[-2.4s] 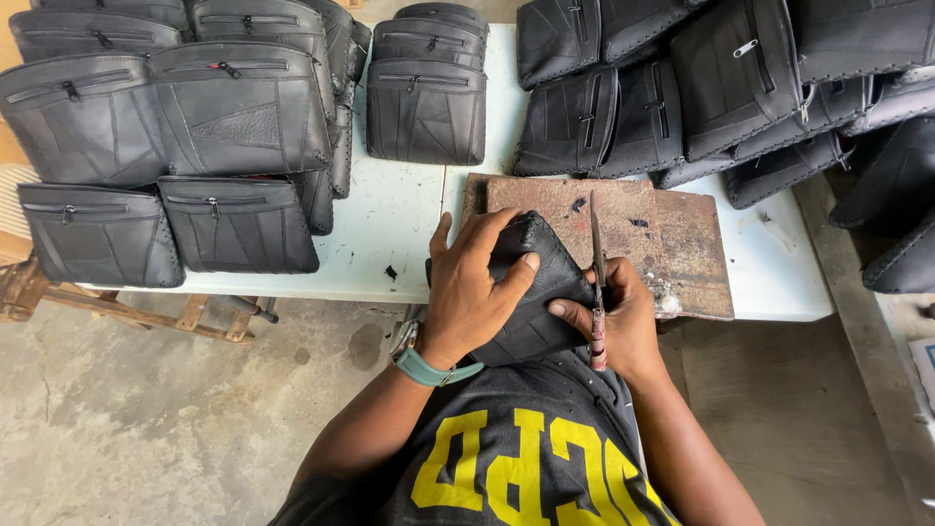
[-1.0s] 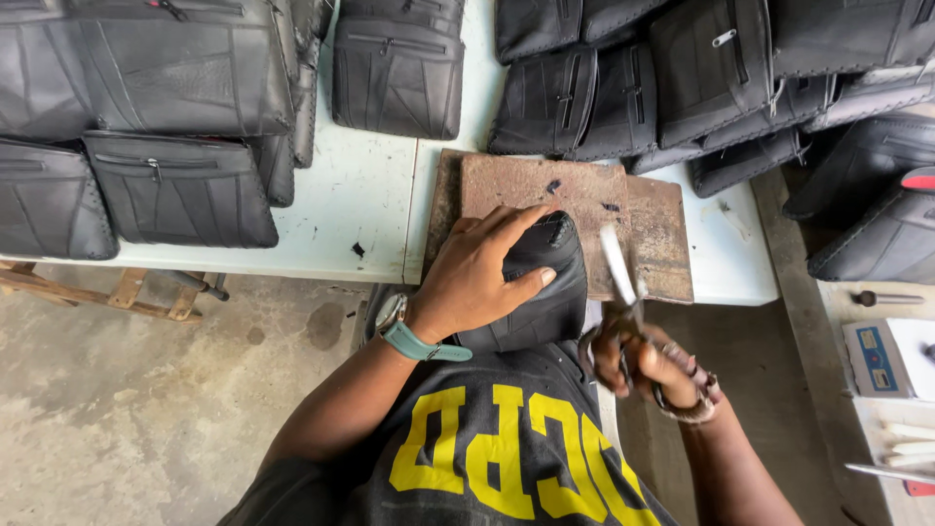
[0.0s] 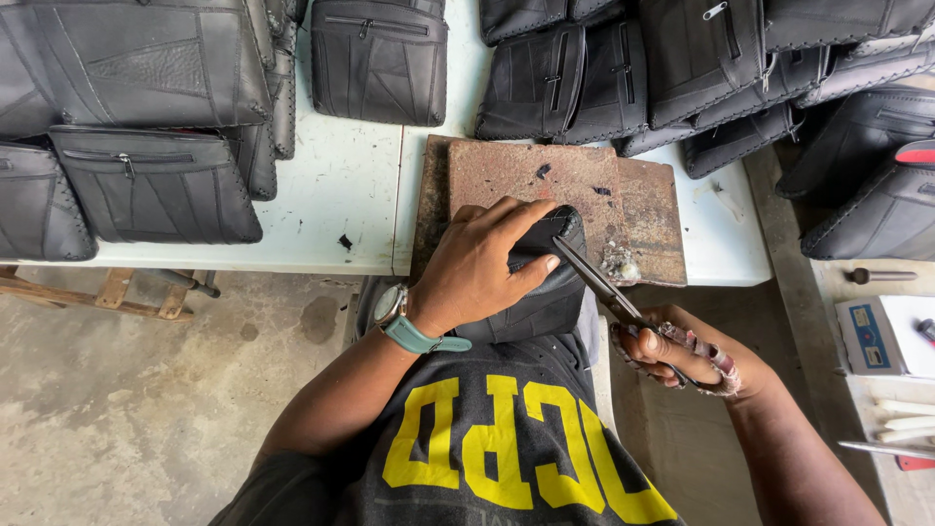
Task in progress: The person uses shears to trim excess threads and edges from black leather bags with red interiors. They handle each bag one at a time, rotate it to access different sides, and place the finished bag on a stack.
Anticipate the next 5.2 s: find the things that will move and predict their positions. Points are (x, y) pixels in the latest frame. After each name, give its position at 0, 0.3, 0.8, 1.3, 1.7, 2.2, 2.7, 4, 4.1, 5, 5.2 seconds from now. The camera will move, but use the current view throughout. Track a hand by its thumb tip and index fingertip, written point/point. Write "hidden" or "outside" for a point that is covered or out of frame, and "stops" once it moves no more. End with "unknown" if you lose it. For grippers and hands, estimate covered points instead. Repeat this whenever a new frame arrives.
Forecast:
large shears with cloth-wrapped handles: (625, 311) (652, 301) (638, 238) (612, 239) (611, 261) (651, 352) (637, 340) (622, 348) (627, 347) (649, 341) (657, 342)
black leather zip bag with red lining: (538, 292) (542, 290) (517, 263) (515, 284) (522, 296) (546, 326) (550, 318) (542, 322) (544, 320) (541, 328) (541, 329)
left hand: (552, 263)/(552, 203) (548, 261)/(551, 206) (449, 280)/(423, 235) (547, 232)/(565, 201) (567, 239)/(568, 217) (578, 318)/(595, 234) (584, 303)/(589, 219) (576, 301)/(580, 225) (574, 302)/(581, 229) (569, 307)/(594, 250) (568, 303)/(594, 250)
right hand: (646, 342)/(647, 363) (628, 351)/(645, 346) (581, 268)/(594, 242) (578, 276)/(565, 255) (568, 301)/(576, 276) (705, 383)/(666, 414) (687, 355)/(662, 400) (657, 378)/(648, 410) (658, 387)/(652, 406) (719, 357)/(680, 397) (719, 357)/(687, 393)

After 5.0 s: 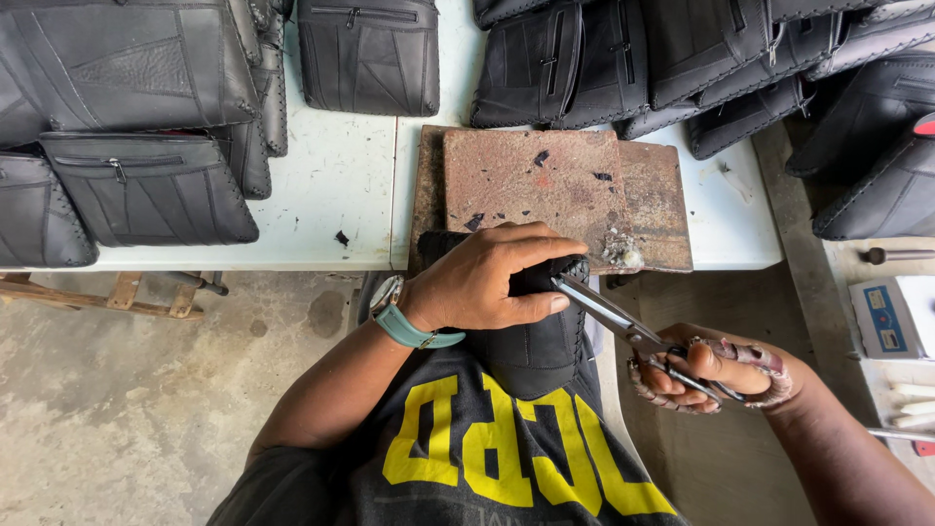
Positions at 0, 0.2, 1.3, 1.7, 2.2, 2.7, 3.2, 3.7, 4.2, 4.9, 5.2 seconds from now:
large shears with cloth-wrapped handles: (643, 338) (651, 339) (629, 247) (719, 194) (643, 198) (677, 178) (695, 230) (645, 254) (577, 214) (559, 209) (564, 187)
black leather zip bag with red lining: (529, 329) (529, 330) (534, 327) (578, 186) (550, 255) (574, 293) (578, 308) (557, 333) (497, 308) (497, 299) (497, 295)
left hand: (557, 307)/(582, 247) (556, 303)/(582, 247) (564, 322)/(590, 203) (425, 258)/(399, 176) (459, 235)/(504, 171) (565, 262)/(568, 191) (600, 273)/(616, 204) (555, 277)/(556, 283) (511, 212)/(503, 179) (502, 215)/(502, 177) (506, 207)/(503, 171)
right hand: (713, 355)/(677, 394) (712, 355)/(683, 390) (605, 318)/(586, 257) (677, 217)/(659, 188) (628, 232)/(599, 224) (610, 239)/(636, 202) (632, 251)/(659, 227) (598, 289)/(615, 275) (532, 238)/(549, 231) (521, 233)/(548, 217) (520, 218)/(546, 202)

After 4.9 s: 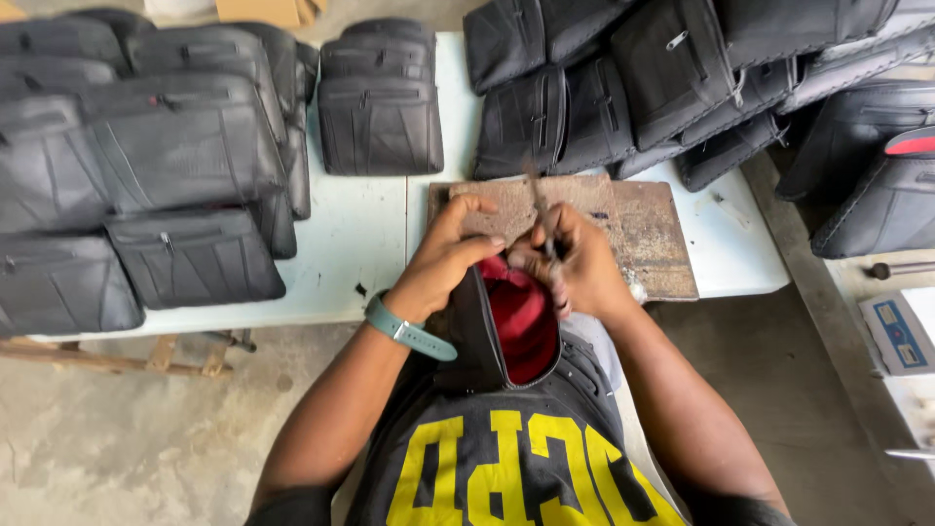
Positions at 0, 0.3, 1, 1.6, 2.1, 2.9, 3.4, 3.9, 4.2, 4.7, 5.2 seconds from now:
large shears with cloth-wrapped handles: (549, 241) (553, 222) (589, 241) (523, 290) (605, 342) (485, 274) (579, 299) (589, 266) (557, 256) (591, 230) (617, 274)
black leather zip bag with red lining: (501, 324) (501, 322) (492, 333) (495, 337) (494, 322) (500, 311) (500, 320) (496, 318) (500, 312) (508, 312) (482, 319)
left hand: (500, 250)/(498, 218) (503, 243)/(499, 213) (484, 301)/(484, 278) (487, 274)/(497, 259) (485, 272)/(489, 260) (498, 246)/(501, 232) (497, 266)/(501, 261) (502, 244)/(499, 233) (510, 237)/(505, 218) (530, 235)/(523, 211) (497, 257)/(501, 254)
right hand: (518, 264)/(540, 249) (516, 251)/(538, 237) (534, 275)/(553, 264) (511, 292)/(532, 276) (589, 382)/(599, 366) (515, 294)/(532, 262) (547, 345)/(575, 318) (537, 293)/(570, 280) (525, 262)/(559, 252) (547, 256)/(571, 249) (560, 304)/(591, 295)

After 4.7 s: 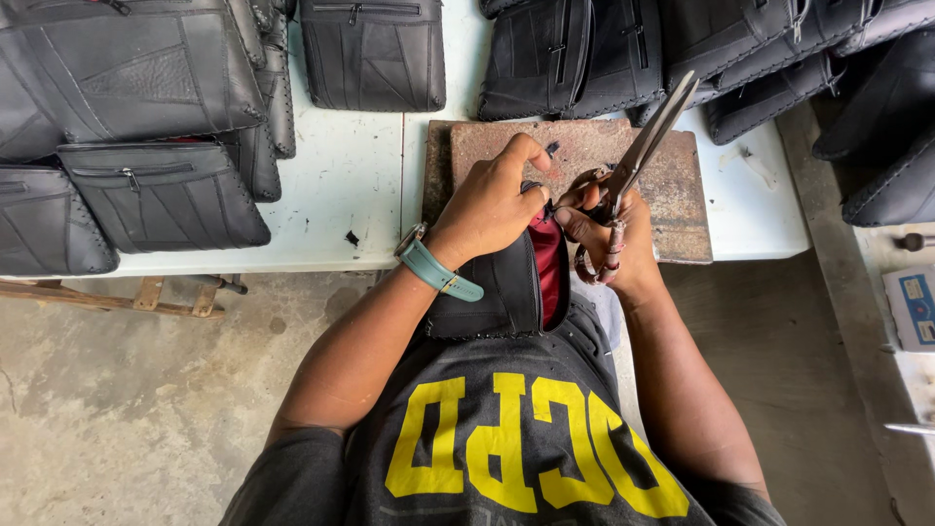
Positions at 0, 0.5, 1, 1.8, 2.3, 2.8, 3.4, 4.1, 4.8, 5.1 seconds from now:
large shears with cloth-wrapped handles: (615, 187) (643, 241) (586, 212) (582, 328) (554, 316) (583, 314) (577, 195) (583, 188) (597, 174) (619, 277)
black leather zip bag with red lining: (514, 278) (485, 287) (493, 289) (470, 299) (472, 307) (475, 300) (479, 302) (484, 298) (502, 269) (500, 260)
left hand: (544, 191)/(537, 162) (505, 217)/(509, 213) (508, 207)/(507, 196) (461, 230)/(475, 200) (463, 237)/(479, 208) (456, 221)/(472, 193) (474, 268)/(471, 219) (479, 258)/(491, 232) (518, 201)/(521, 189) (522, 183)/(523, 178)
right hand: (561, 215)/(590, 209) (574, 273)/(610, 264) (531, 229)/(564, 221) (618, 348)/(607, 382) (575, 331)/(585, 365) (573, 373)/(599, 363) (518, 254)/(545, 232) (524, 242)/(553, 221) (553, 208)/(573, 207) (609, 309)/(625, 305)

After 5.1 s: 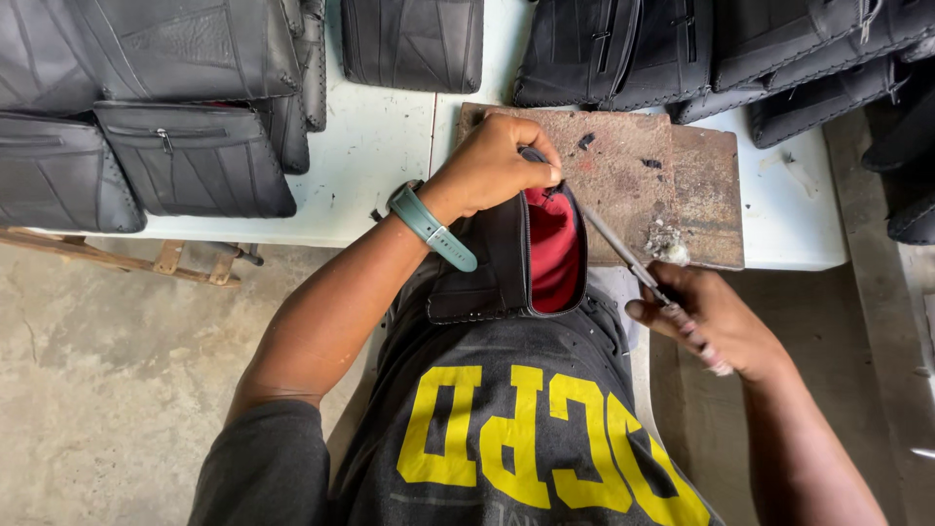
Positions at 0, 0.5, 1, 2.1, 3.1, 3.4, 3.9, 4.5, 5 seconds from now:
large shears with cloth-wrapped handles: (646, 281) (652, 253) (648, 257) (641, 257) (605, 339) (600, 324) (608, 321) (599, 311) (609, 322)
black leather zip bag with red lining: (523, 256) (525, 261) (526, 263) (531, 256) (490, 293) (503, 301) (505, 300) (506, 302) (515, 303)
left hand: (552, 178)/(552, 173) (561, 183)/(554, 176) (562, 181)/(558, 179) (553, 156)/(559, 161) (508, 250)/(509, 216) (520, 225)/(535, 199) (531, 208)/(551, 188) (542, 211)/(568, 194) (559, 209)/(587, 190)
right hand: (634, 313)/(649, 311) (658, 281)/(694, 255) (651, 285)/(675, 253) (630, 284)/(656, 281) (658, 350)/(665, 398) (644, 333)/(612, 382) (666, 326)/(616, 386) (630, 325)/(612, 368) (599, 352)/(628, 380)

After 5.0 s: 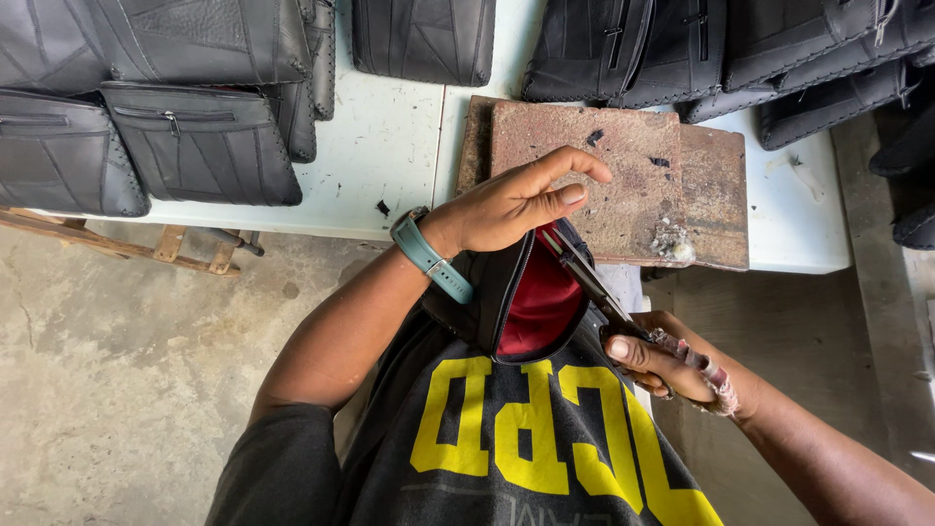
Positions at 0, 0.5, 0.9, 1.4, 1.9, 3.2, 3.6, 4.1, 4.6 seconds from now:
large shears with cloth-wrapped handles: (617, 316) (683, 348) (716, 257) (699, 192) (686, 166) stops
black leather zip bag with red lining: (526, 292) (528, 285) (520, 286) (499, 251) (459, 252) (402, 50) stops
left hand: (578, 197)/(607, 179) (565, 184)/(596, 165) (555, 244)/(585, 185) (511, 188)/(515, 165) (462, 171)/(445, 160) (396, 163)/(396, 152) (478, 134)/(471, 128) (605, 47)/(600, 25) (531, 66)/(525, 49)
right hand: (610, 343)/(637, 373) (660, 382)/(673, 376) (727, 282)/(734, 276) (714, 226)/(727, 199) (669, 186)/(695, 157) outside outside outside outside

